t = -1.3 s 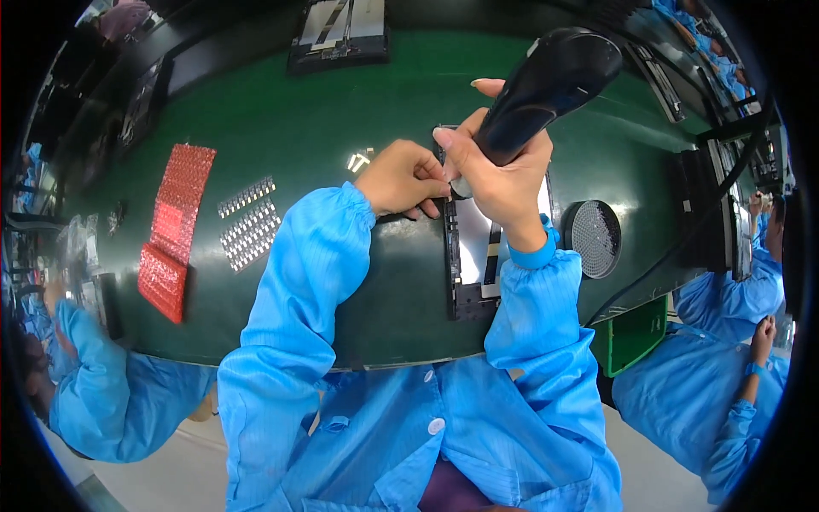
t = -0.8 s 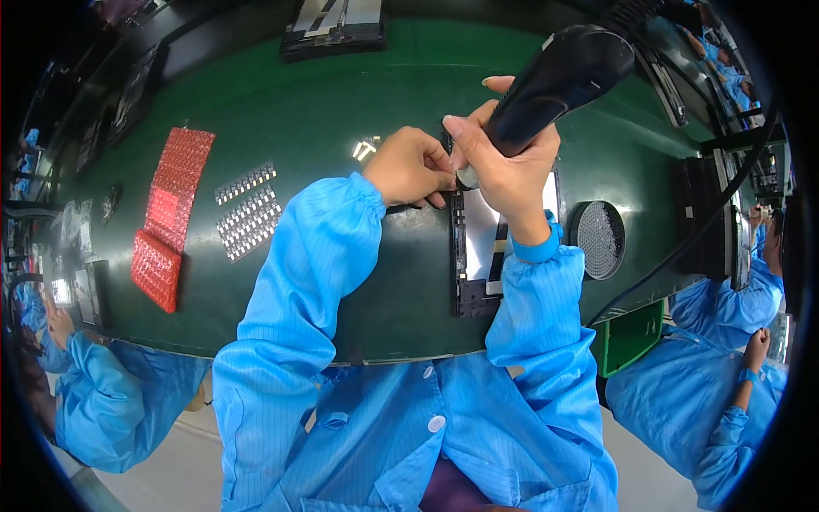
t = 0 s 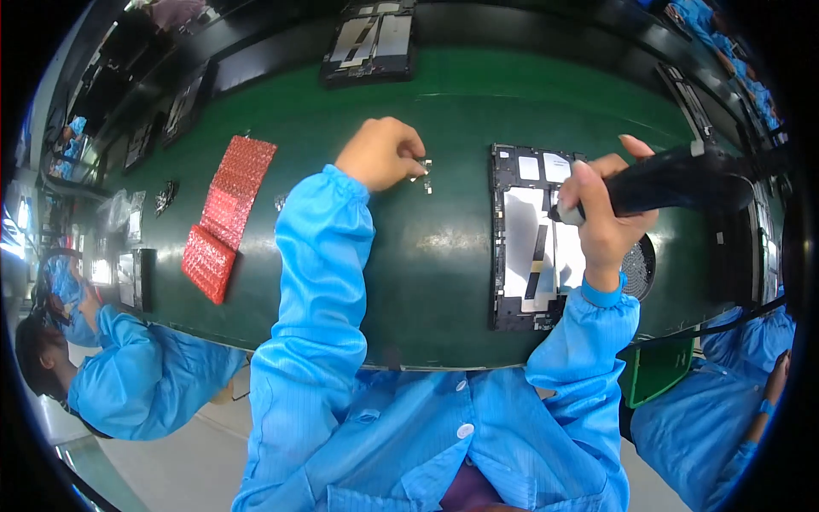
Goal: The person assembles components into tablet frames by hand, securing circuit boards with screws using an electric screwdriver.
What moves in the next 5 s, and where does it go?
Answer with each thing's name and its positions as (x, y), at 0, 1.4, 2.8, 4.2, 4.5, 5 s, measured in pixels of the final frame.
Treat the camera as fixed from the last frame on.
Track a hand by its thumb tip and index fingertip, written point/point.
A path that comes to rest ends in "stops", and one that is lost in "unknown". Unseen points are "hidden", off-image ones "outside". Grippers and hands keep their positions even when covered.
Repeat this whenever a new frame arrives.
black electric screwdriver: (655, 186) (705, 222) (588, 112) (695, 214) (629, 180) (601, 161)
open black tablet frame: (535, 238) (535, 238) (535, 238) (540, 179) (453, 43) (452, 41)
left hand: (417, 168)/(416, 155) (442, 166)/(440, 165) (445, 138)/(461, 132) (506, 269)/(527, 242) (435, 85)/(438, 71) (474, 131)/(476, 103)
right hand: (578, 166)/(617, 129) (660, 209)/(683, 200) (508, 127)/(536, 98) (631, 186)/(662, 171) (585, 180)/(608, 170) (561, 178)/(599, 144)

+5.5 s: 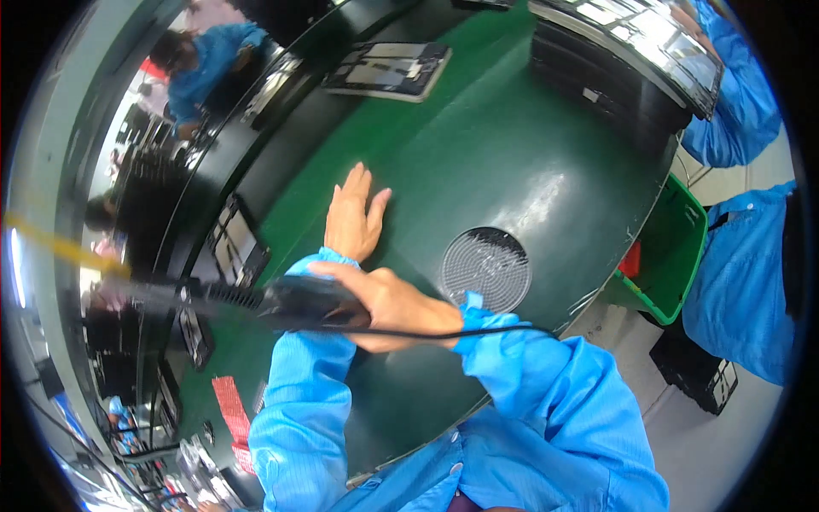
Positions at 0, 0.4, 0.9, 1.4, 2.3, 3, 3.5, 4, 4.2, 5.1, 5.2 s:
black electric screwdriver: (314, 305) (295, 325) (291, 313) (333, 260) (529, 112) (486, 107) (489, 114) (496, 124) (476, 131) (483, 195) (474, 195)
open black tablet frame: (388, 69) (383, 74) (346, 87) (329, 250) (378, 345) (355, 331) (355, 331) (355, 331) (355, 331) (382, 344) (384, 342)
round perforated screw tray: (486, 270) (486, 270) (486, 270) (486, 270) (486, 270) (484, 255) (459, 235) (445, 209) (436, 255) (468, 313) (468, 313)
left hand: (385, 195)/(367, 173) (414, 105)/(376, 79) (331, 129)/(330, 99) (329, 329)/(323, 293) (428, 432)/(382, 384) (503, 277)/(459, 201) (486, 250)/(430, 187) (474, 216)/(405, 164) (446, 226)/(394, 208) (435, 435)/(396, 403) (434, 425)/(402, 398)
right hand: (336, 330)/(316, 264) (336, 327)/(319, 259) (337, 320)/(321, 250) (339, 318)/(336, 253) (471, 157)/(492, 117) (477, 139)/(498, 104) (474, 147)/(494, 109) (468, 159)/(487, 121) (452, 168)/(476, 125) (413, 257)/(425, 206) (408, 255)/(418, 208)

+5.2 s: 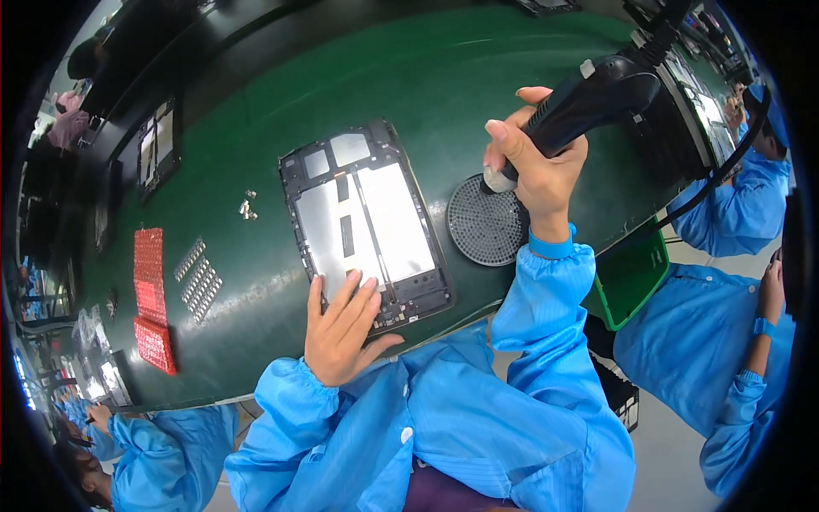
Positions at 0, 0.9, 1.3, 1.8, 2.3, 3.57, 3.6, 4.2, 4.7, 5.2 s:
black electric screwdriver: (581, 108) (560, 106) (568, 119) (418, 118) (274, 112) (291, 127) (295, 123) (571, 109) (546, 103) (547, 100)
left hand: (391, 342)/(374, 295) (323, 301)/(320, 293) (286, 276)/(283, 269) (312, 225)/(313, 222) (314, 220)/(318, 218) (252, 197)/(247, 191) (244, 195)/(236, 187) (255, 193)/(247, 187) (269, 206)/(268, 201) (286, 233)/(284, 225)
right hand: (493, 125)/(515, 94) (471, 131)/(497, 101) (489, 133)/(512, 99) (313, 184)/(327, 105) (229, 197)/(235, 152) (249, 211)/(240, 168) (248, 210)/(239, 166) (497, 116)/(520, 88) (470, 119)/(491, 96) (468, 122)/(488, 97)

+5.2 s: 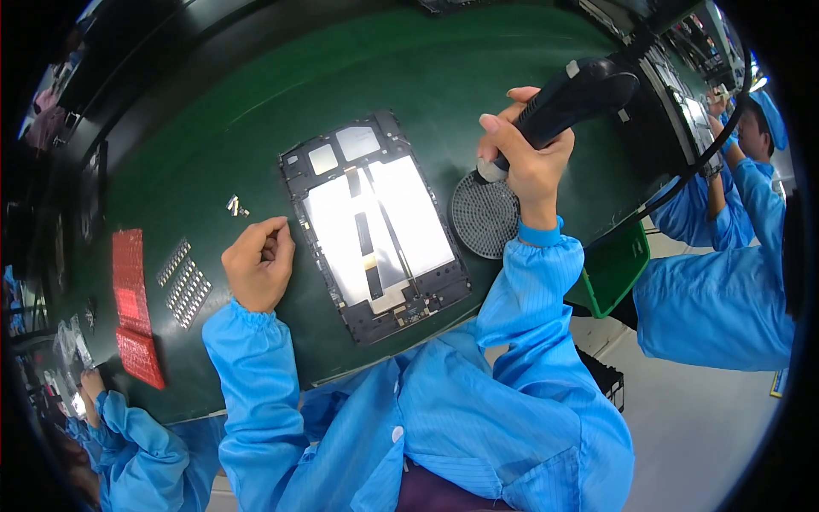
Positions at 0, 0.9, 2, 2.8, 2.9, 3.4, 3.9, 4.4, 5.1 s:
black electric screwdriver: (566, 105) (329, 73) (334, 83) (353, 81) (350, 82) (345, 84) (343, 88) (382, 76) (567, 100)
open black tablet frame: (375, 228) (375, 228) (375, 228) (375, 228) (375, 228) (375, 228) (375, 228) (375, 228) (281, 178)
left hand: (283, 229)/(281, 221) (287, 216)/(294, 202) (295, 227)/(300, 209) (334, 233)/(326, 217) (337, 233)/(330, 217) (334, 229)/(329, 221) (337, 228)/(328, 223) (317, 234)/(305, 216) (361, 253)/(345, 218)
right hand: (487, 119)/(507, 96) (264, 155)/(277, 105) (267, 169)/(273, 128) (269, 161)/(280, 107) (267, 167)/(276, 112) (259, 181)/(268, 124) (258, 182)/(267, 125) (274, 166)/(286, 109) (453, 105)/(490, 53)

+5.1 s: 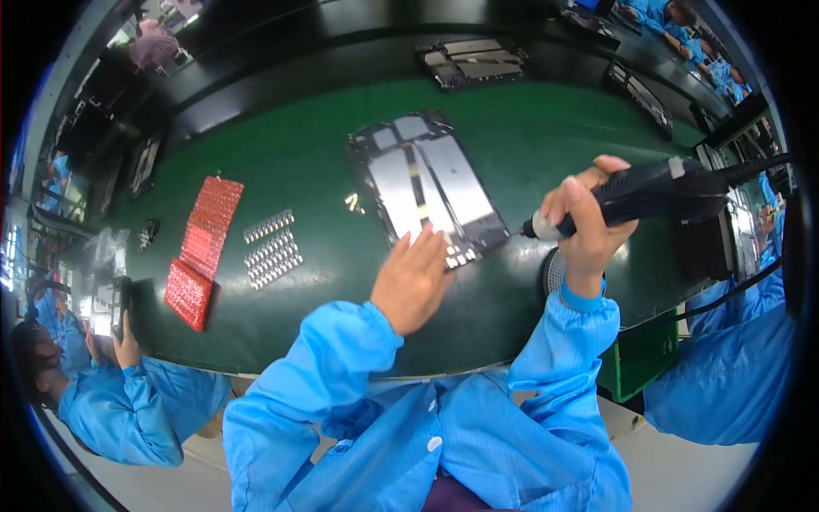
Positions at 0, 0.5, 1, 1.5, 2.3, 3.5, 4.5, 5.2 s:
black electric screwdriver: (640, 195) (594, 217) (566, 234) (603, 217) (612, 182) (495, 161) (468, 163) (532, 178)
open black tablet frame: (429, 192) (369, 62) (174, 169) stops
open black tablet frame: (471, 61) (471, 61) (472, 59) (457, 81) (461, 273) (461, 273) (465, 280) (461, 270)
left hand: (449, 280)/(448, 246) (369, 120)/(363, 110) (469, 85)/(469, 86) (417, 87)/(434, 76) (393, 260)/(404, 242) (417, 255)/(415, 250) (414, 255)/(407, 245) (358, 206)/(354, 200)
right hand: (570, 182)/(599, 152) (517, 223)/(548, 188) (505, 234)/(518, 207) (540, 217)/(570, 183) (541, 186)/(563, 156) (408, 204)/(423, 171) (390, 212)/(404, 181) (424, 209)/(446, 161)

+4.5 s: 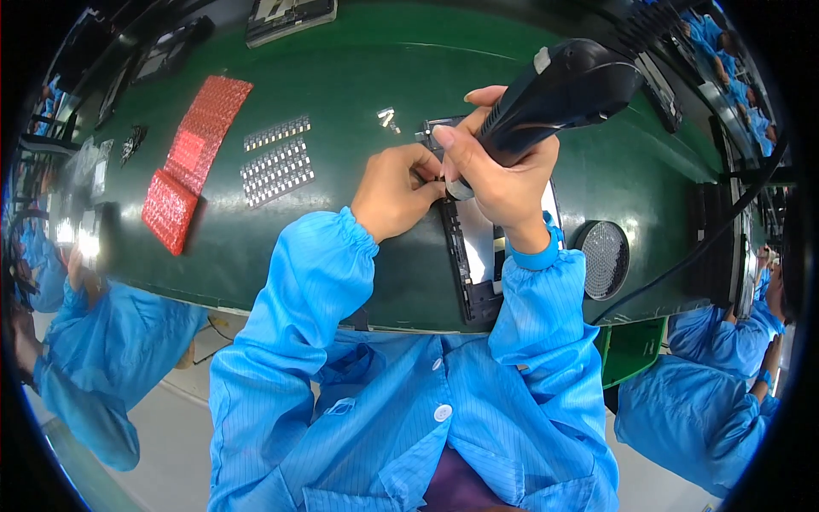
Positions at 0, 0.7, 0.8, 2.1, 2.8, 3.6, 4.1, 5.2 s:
black electric screwdriver: (548, 102) (623, 145) (664, 160) (688, 217) (658, 150) (657, 163) (649, 157) (523, 81)
left hand: (440, 189)/(434, 177) (383, 122)/(379, 115) (382, 123)/(381, 113) (354, 115)/(356, 110) (476, 233)/(482, 216) (480, 229)/(479, 218) (473, 223)/(468, 210) (394, 145)/(389, 138)
right hand: (440, 133)/(462, 102) (488, 139)/(530, 92) (557, 140)/(598, 94) (637, 197)/(656, 187) (551, 155)/(570, 116) (542, 169)/(572, 120) (525, 162)/(558, 115) (421, 124)/(443, 88)

